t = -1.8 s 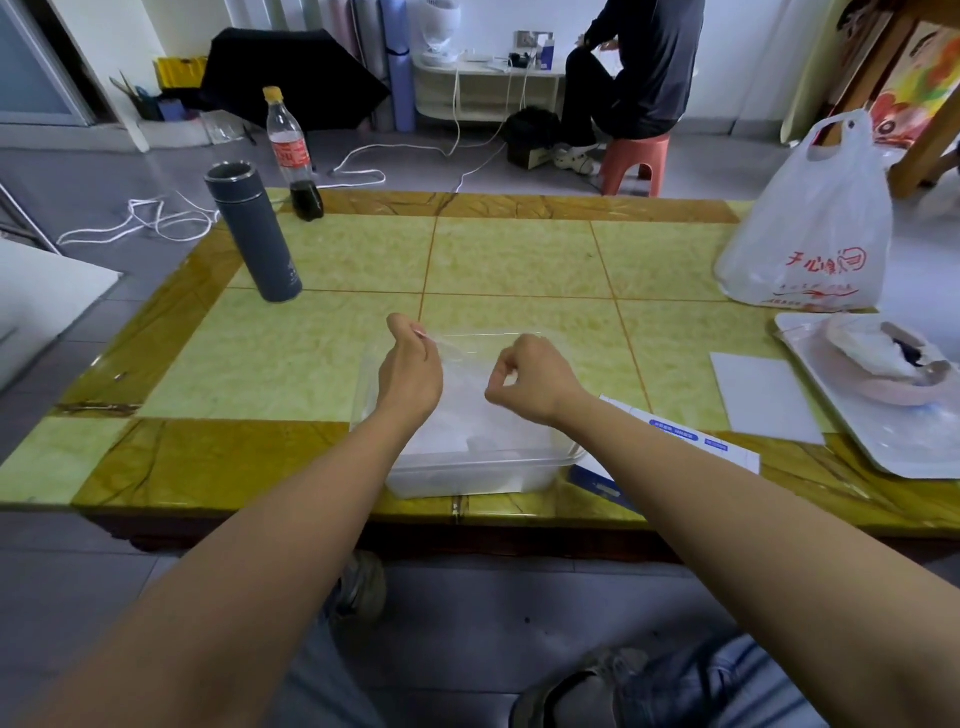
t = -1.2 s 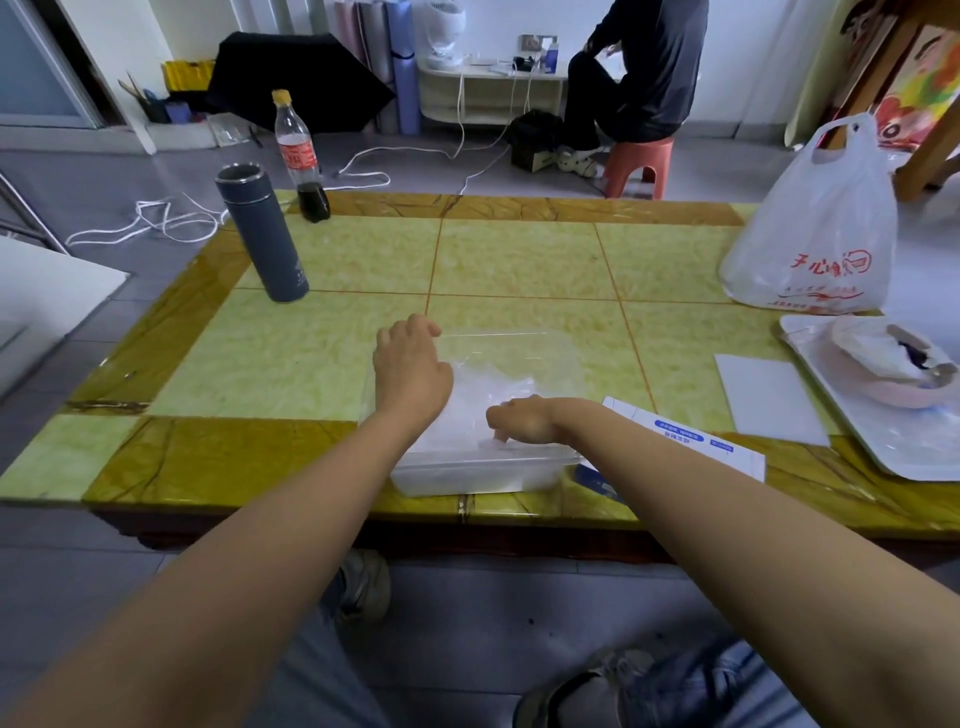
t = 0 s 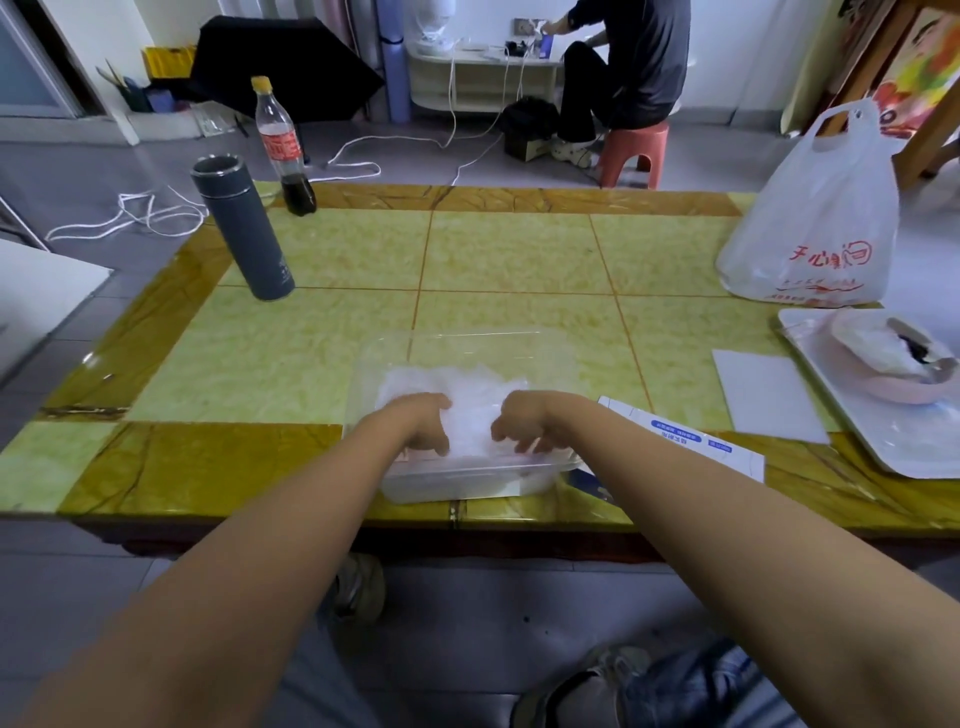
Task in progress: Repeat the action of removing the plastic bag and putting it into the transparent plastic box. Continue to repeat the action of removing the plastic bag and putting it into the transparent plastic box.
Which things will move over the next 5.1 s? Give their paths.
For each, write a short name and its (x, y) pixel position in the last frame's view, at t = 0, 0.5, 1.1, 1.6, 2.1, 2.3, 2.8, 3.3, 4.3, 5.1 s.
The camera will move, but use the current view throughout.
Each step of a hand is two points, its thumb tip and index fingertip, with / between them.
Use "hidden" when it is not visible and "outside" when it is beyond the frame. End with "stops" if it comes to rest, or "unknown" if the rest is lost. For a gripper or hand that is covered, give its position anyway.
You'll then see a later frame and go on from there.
clear plastic glove: hidden hidden hidden (677, 452) (697, 446) (695, 436) (690, 434) (567, 422) (454, 402) (467, 417)
left hand: (441, 447)/(445, 404) (637, 402)/(649, 400) (638, 497)/(616, 450) (642, 498)/(618, 442) (639, 491)/(617, 452) (639, 489)/(616, 457) (642, 345)/(700, 420) (520, 366)/(529, 366) (474, 387)/(472, 366) (442, 460)/(421, 397)
right hand: (496, 431)/(502, 434) (660, 420)/(658, 435) (645, 457)/(673, 454) (677, 409)/(691, 425) (695, 428)/(704, 440) (718, 416)/(708, 433) (723, 391)/(721, 370) (652, 381)/(639, 378) (514, 354)/(512, 362) (494, 441)/(508, 440)

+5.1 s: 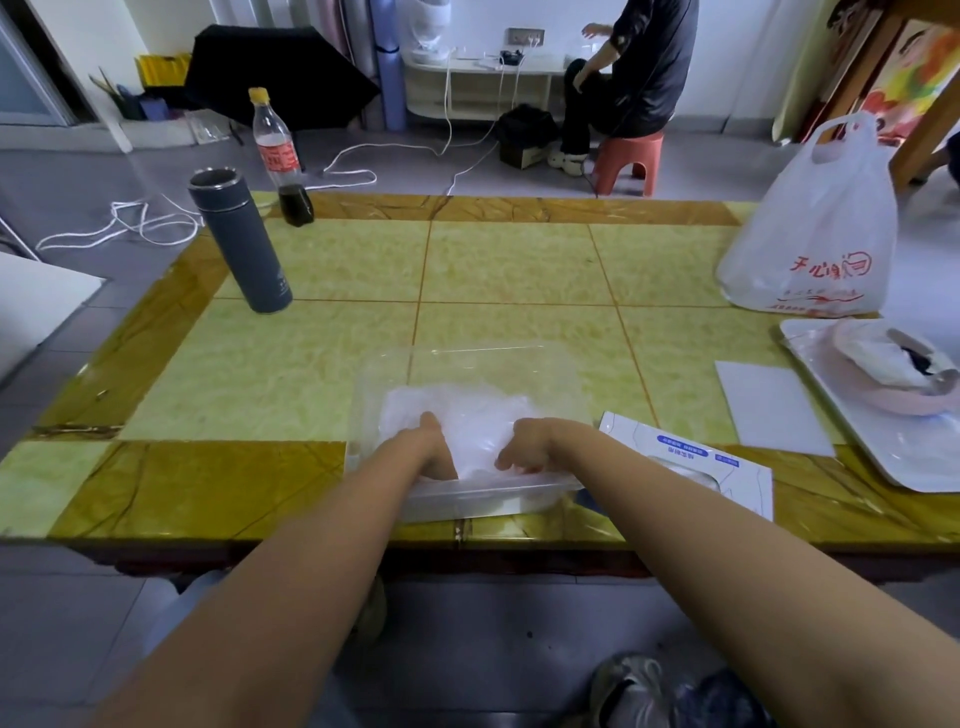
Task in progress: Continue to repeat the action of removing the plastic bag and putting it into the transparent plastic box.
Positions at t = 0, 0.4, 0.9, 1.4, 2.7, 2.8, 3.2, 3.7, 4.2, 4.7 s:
white and blue packaging box: (678, 476) (678, 476) (678, 476) (674, 495) stops
clear plastic glove: hidden hidden hidden hidden (724, 467) (704, 473) (611, 445) (489, 430) (488, 429) (469, 426)
left hand: (445, 478)/(423, 412) (454, 398)/(451, 405) (682, 460)/(677, 443) (645, 510)/(623, 458) (728, 424)/(703, 460) (731, 424)/(680, 437) (597, 413)/(607, 428) (455, 365)/(455, 380) (476, 374)/(467, 360) (463, 466)/(453, 425)
right hand: (498, 458)/(512, 456) (512, 384)/(497, 386) (676, 479)/(689, 492) (665, 486)/(696, 483) (733, 405)/(712, 405) (721, 402)/(702, 404) (640, 372)/(624, 390) (561, 331)/(514, 379) (533, 383)/(527, 388) (496, 371)/(490, 354)

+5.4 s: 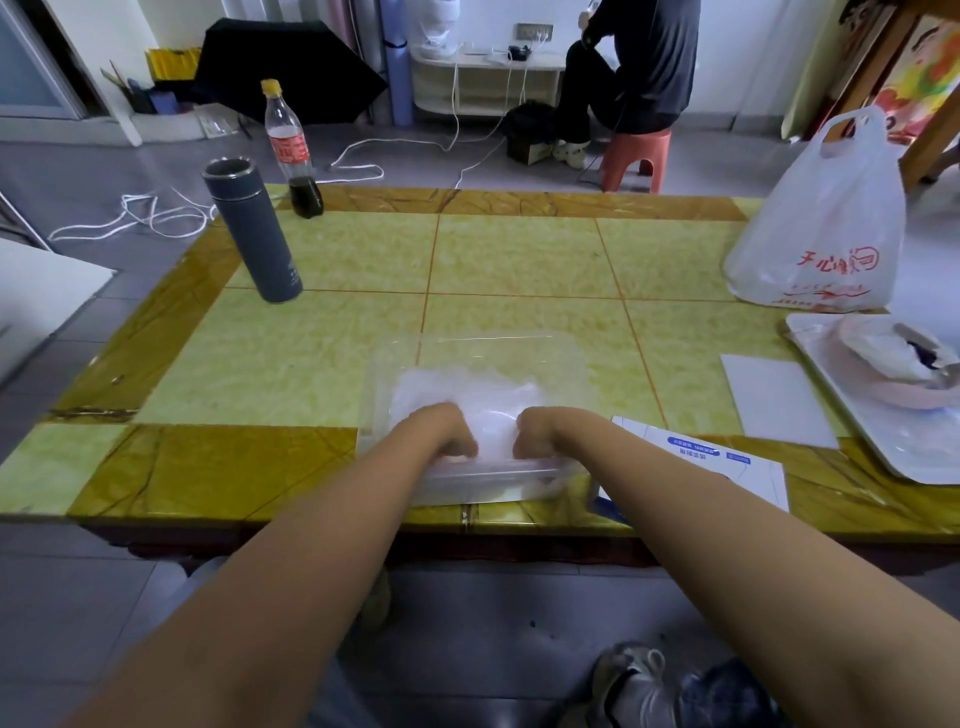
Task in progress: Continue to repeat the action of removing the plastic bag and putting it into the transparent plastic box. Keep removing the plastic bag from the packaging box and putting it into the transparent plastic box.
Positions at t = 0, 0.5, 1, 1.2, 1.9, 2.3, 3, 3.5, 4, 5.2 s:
clear plastic glove: hidden hidden hidden hidden hidden hidden (715, 450) (720, 487) (606, 435) (490, 391)
left hand: (469, 452)/(451, 431) (450, 386)/(449, 399) (691, 460)/(688, 441) (664, 501)/(640, 450) (677, 522)/(644, 455) (674, 519)/(636, 441) (676, 512)/(633, 448) (673, 421)/(683, 455) (589, 389)/(596, 417) (449, 385)/(448, 381)
right hand: (526, 449)/(530, 449) (530, 370)/(520, 378) (720, 471)/(724, 487) (702, 478)/(710, 473) (659, 466)/(680, 467) (669, 447)/(692, 469) (756, 397)/(756, 415) (745, 406)/(736, 423) (625, 395)/(632, 382) (557, 351)/(579, 342)

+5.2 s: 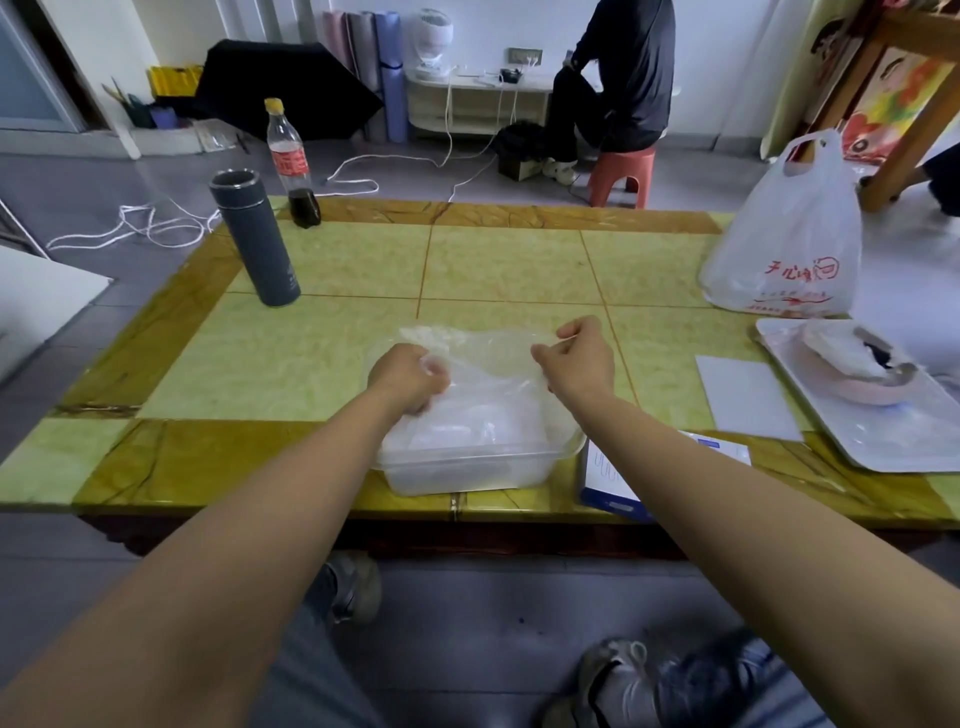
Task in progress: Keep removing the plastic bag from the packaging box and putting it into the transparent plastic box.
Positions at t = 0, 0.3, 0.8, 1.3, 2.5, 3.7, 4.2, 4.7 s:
clear plastic glove: (477, 384) (472, 407) (460, 426) (473, 418) hidden hidden hidden hidden
clear plastic glove: hidden hidden hidden hidden hidden (660, 457) (685, 439) (749, 438)
left hand: (439, 379)/(438, 376) (459, 405)/(449, 398) (499, 359)/(503, 364) (432, 446)/(406, 404) (633, 483)/(608, 437) (633, 491)/(606, 431) (634, 486)/(610, 435) (642, 486)/(615, 457)
right hand: (539, 347)/(559, 339) (493, 382)/(489, 379) (508, 428)/(498, 443) (515, 442)/(515, 449) (683, 463)/(697, 474) (668, 436)/(681, 450) (706, 399)/(725, 431) (804, 376)/(753, 387)

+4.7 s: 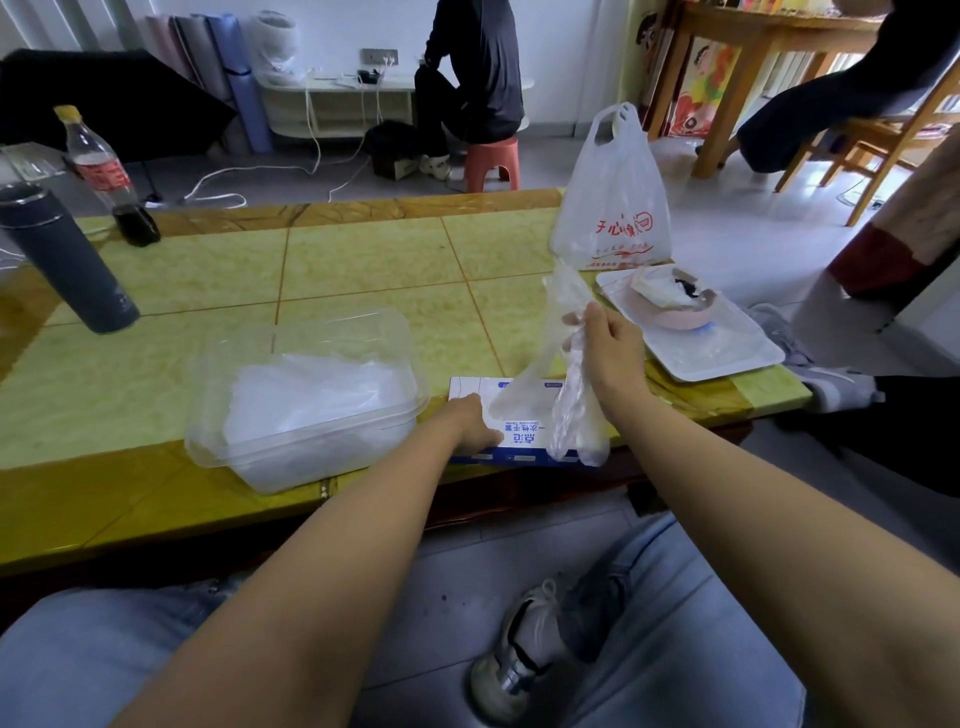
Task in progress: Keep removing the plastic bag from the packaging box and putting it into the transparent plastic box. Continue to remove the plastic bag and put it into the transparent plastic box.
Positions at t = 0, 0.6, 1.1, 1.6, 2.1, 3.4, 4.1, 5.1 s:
clear plastic glove: (567, 368) (501, 351) (354, 338) (316, 374) (333, 400) hidden hidden hidden
clear plastic glove: hidden hidden (540, 356) (540, 356) (540, 356) (540, 356) hidden (470, 365)
left hand: (497, 432)/(475, 413) (498, 358)/(495, 366) (317, 342)/(316, 345) (280, 347)/(278, 359) (313, 375)/(309, 353) (338, 351)/(341, 362) (487, 406)/(478, 400) (446, 325)/(446, 334)
right hand: (595, 306)/(563, 323) (521, 314)/(477, 318) (388, 280)/(383, 304) (361, 313)/(375, 272) (351, 398)/(347, 387) (383, 329)/(368, 338) (525, 405)/(538, 402) (508, 336)/(506, 343)

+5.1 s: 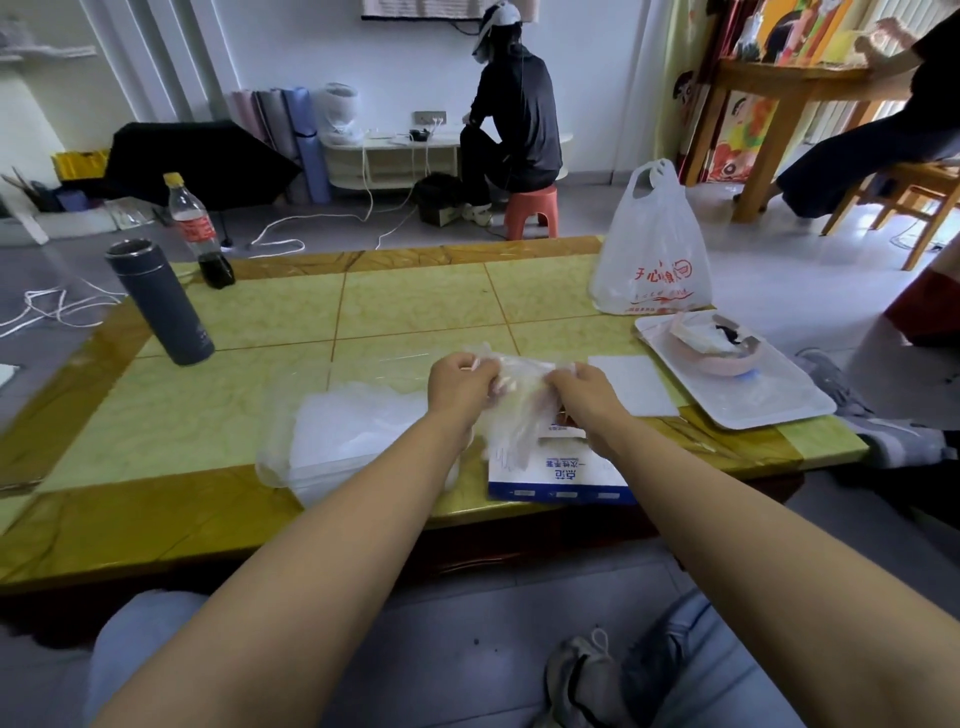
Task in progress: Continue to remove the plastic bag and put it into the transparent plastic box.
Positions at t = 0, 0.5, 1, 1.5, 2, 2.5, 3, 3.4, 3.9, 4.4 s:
clear plastic glove: (516, 405) (420, 445) (375, 405) (379, 429) (385, 447) (387, 441) hidden hidden hidden hidden
left hand: (494, 367)/(494, 376) (392, 395)/(397, 397) (335, 391)/(340, 395) (337, 386)/(339, 393) (393, 432)/(382, 436) (349, 469)/(347, 430) (405, 368)/(408, 379) (541, 424)/(543, 414) (541, 466)/(522, 434) (542, 467)/(510, 428)
right hand: (552, 379)/(550, 386) (419, 369)/(408, 391) (411, 370)/(410, 382) (391, 380)/(387, 379) (408, 451)/(408, 443) (411, 454)/(423, 453) (448, 364)/(424, 368) (577, 412)/(577, 404) (539, 449)/(568, 439) (544, 447)/(557, 451)

